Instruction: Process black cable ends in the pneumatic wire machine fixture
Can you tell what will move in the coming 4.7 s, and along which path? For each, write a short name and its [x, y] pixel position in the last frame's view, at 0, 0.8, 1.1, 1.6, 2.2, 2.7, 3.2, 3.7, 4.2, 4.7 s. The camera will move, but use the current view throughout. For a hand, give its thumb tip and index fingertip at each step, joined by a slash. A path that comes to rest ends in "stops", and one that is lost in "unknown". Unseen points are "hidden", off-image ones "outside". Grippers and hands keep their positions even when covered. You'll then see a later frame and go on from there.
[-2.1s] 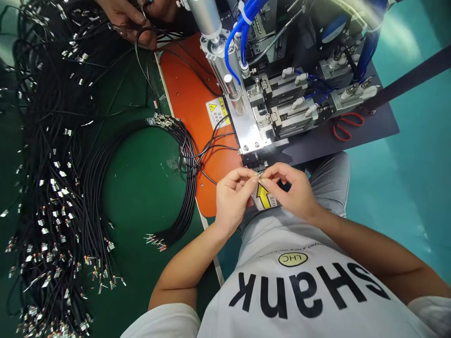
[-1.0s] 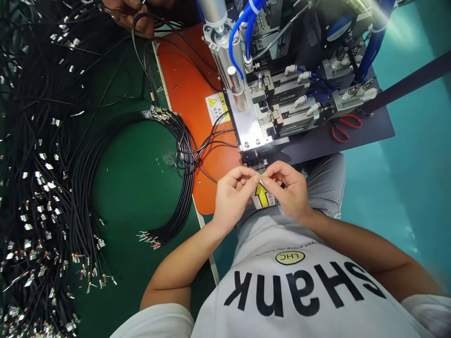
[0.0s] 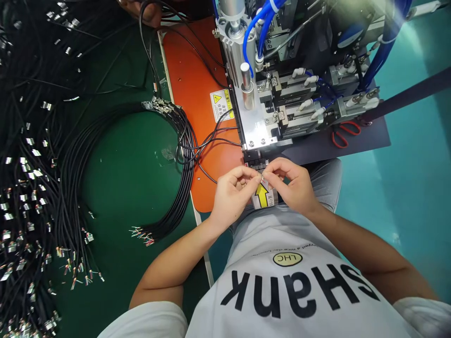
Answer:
left hand: [266, 178]/[260, 181] [268, 176]/[261, 180] [266, 175]/[260, 179] [264, 174]/[259, 179] [261, 178]/[260, 174] [255, 165]/[261, 162] [254, 165]/[261, 161] [255, 168]/[265, 161] stops
right hand: [265, 175]/[266, 179] [264, 176]/[265, 178] [265, 176]/[267, 178] [269, 178]/[264, 174] [270, 171]/[271, 175] [269, 157]/[272, 161] [269, 157]/[273, 161] [270, 157]/[273, 161] [273, 158]/[274, 161] [269, 157]/[273, 160]

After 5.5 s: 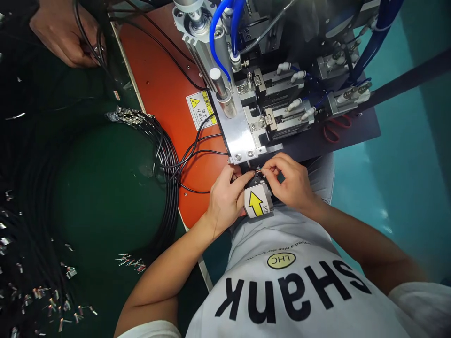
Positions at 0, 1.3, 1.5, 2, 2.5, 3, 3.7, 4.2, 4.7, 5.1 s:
black cable: [187, 189] [188, 191] [186, 192] [188, 170] [186, 180] stops
black cable: hidden hidden hidden hidden hidden hidden [177, 217] [188, 203] [176, 225] [185, 219]
curved bundle of black cables: [172, 188] [172, 188] [172, 188] [172, 188] [172, 188] [161, 201] [130, 202] [165, 194] stops
left hand: [243, 183]/[255, 174] [231, 203]/[234, 181] [232, 205]/[232, 182] [225, 185]/[223, 162] unknown
right hand: [265, 171]/[264, 174] [261, 167]/[261, 171] [260, 168]/[262, 172] [285, 172]/[278, 170] [289, 194]/[283, 189] [240, 240]/[236, 229] [187, 258]/[189, 257] [264, 228]/[263, 224] [252, 217]/[250, 220] [270, 206]/[266, 200]

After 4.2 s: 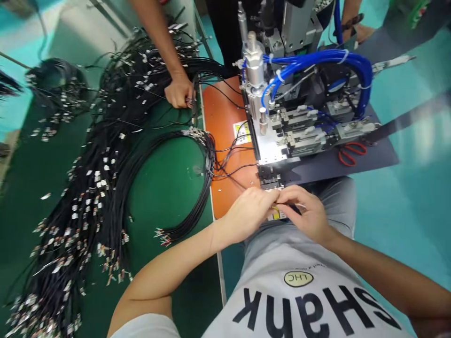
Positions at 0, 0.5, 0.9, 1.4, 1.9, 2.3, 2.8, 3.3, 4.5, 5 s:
black cable: [233, 180] [224, 192] [230, 189] stops
left hand: [273, 212]/[273, 201] [258, 203]/[260, 194] [279, 192]/[282, 191] [278, 193]/[281, 188] [274, 192]/[277, 188] [273, 188]/[273, 187] [276, 186]/[272, 185] [277, 186]/[278, 184] [276, 186]/[275, 186] [276, 188]/[274, 189]
right hand: [282, 208]/[281, 204] [273, 197]/[272, 199] [287, 191]/[285, 188] [282, 188]/[282, 188] [287, 186]/[286, 189] [281, 192]/[279, 195] [274, 188]/[276, 188] [275, 189]/[278, 191] [278, 187]/[278, 189] [281, 190]/[279, 191]

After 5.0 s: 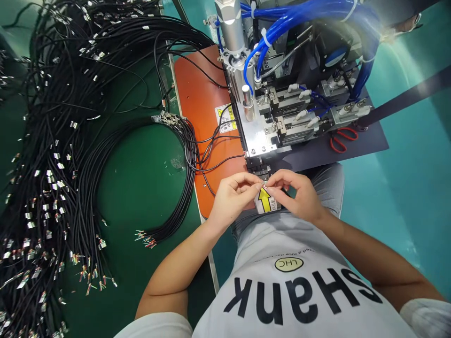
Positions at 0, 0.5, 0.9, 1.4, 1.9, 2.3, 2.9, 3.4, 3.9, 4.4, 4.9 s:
black cable: [209, 185] [210, 182] [210, 182] [211, 183] [212, 180] [212, 181] [212, 182] [213, 181] [209, 179] stops
left hand: [264, 185]/[262, 185] [260, 181]/[256, 182] [258, 179]/[254, 183] [261, 181]/[256, 185] [260, 180]/[255, 184] [261, 181]/[256, 185] [261, 180]/[256, 185] [265, 185]/[263, 189] [255, 175]/[262, 169] stops
right hand: [270, 186]/[268, 187] [264, 187]/[266, 191] [263, 186]/[263, 189] [261, 182]/[263, 183] [261, 182]/[262, 183] [262, 182]/[263, 183] [264, 183]/[265, 184] [270, 182]/[270, 187] [270, 163]/[273, 167] stops

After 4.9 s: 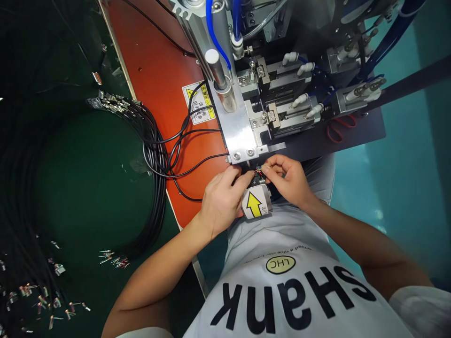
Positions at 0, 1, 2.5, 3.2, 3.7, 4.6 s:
black cable: [181, 192] [180, 193] [181, 192] [182, 191] [181, 193] [175, 199]
left hand: [243, 185]/[253, 173] [244, 184]/[251, 172] [243, 183]/[251, 173] [243, 183]/[252, 172] [243, 183]/[252, 174] [224, 207]/[233, 184]

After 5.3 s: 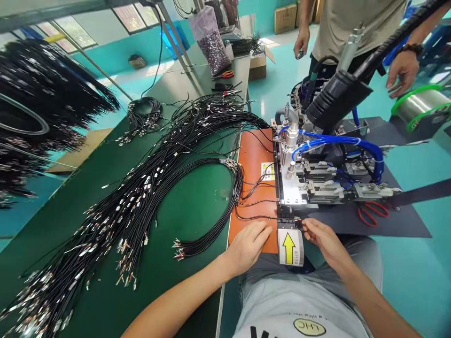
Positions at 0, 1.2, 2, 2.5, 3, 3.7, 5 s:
black cable: [243, 218] [244, 216] [248, 208] [248, 212] stops
black cable: hidden hidden hidden hidden hidden [260, 209] [255, 217]
curved bundle of black cables: [230, 208] [230, 208] [230, 208] [230, 208] [228, 215] [241, 217] [250, 211]
left hand: [263, 241]/[274, 228] [275, 230]/[285, 215] [276, 212]/[280, 205] [227, 224]/[227, 228] [238, 215]/[233, 220] [252, 228]/[249, 222] [291, 226]/[292, 231]
right hand: [305, 221]/[303, 225] [304, 214]/[301, 220] [323, 228]/[320, 231] [321, 234]/[320, 240] [247, 248]/[246, 235] [285, 252]/[278, 241] [299, 226]/[298, 226]

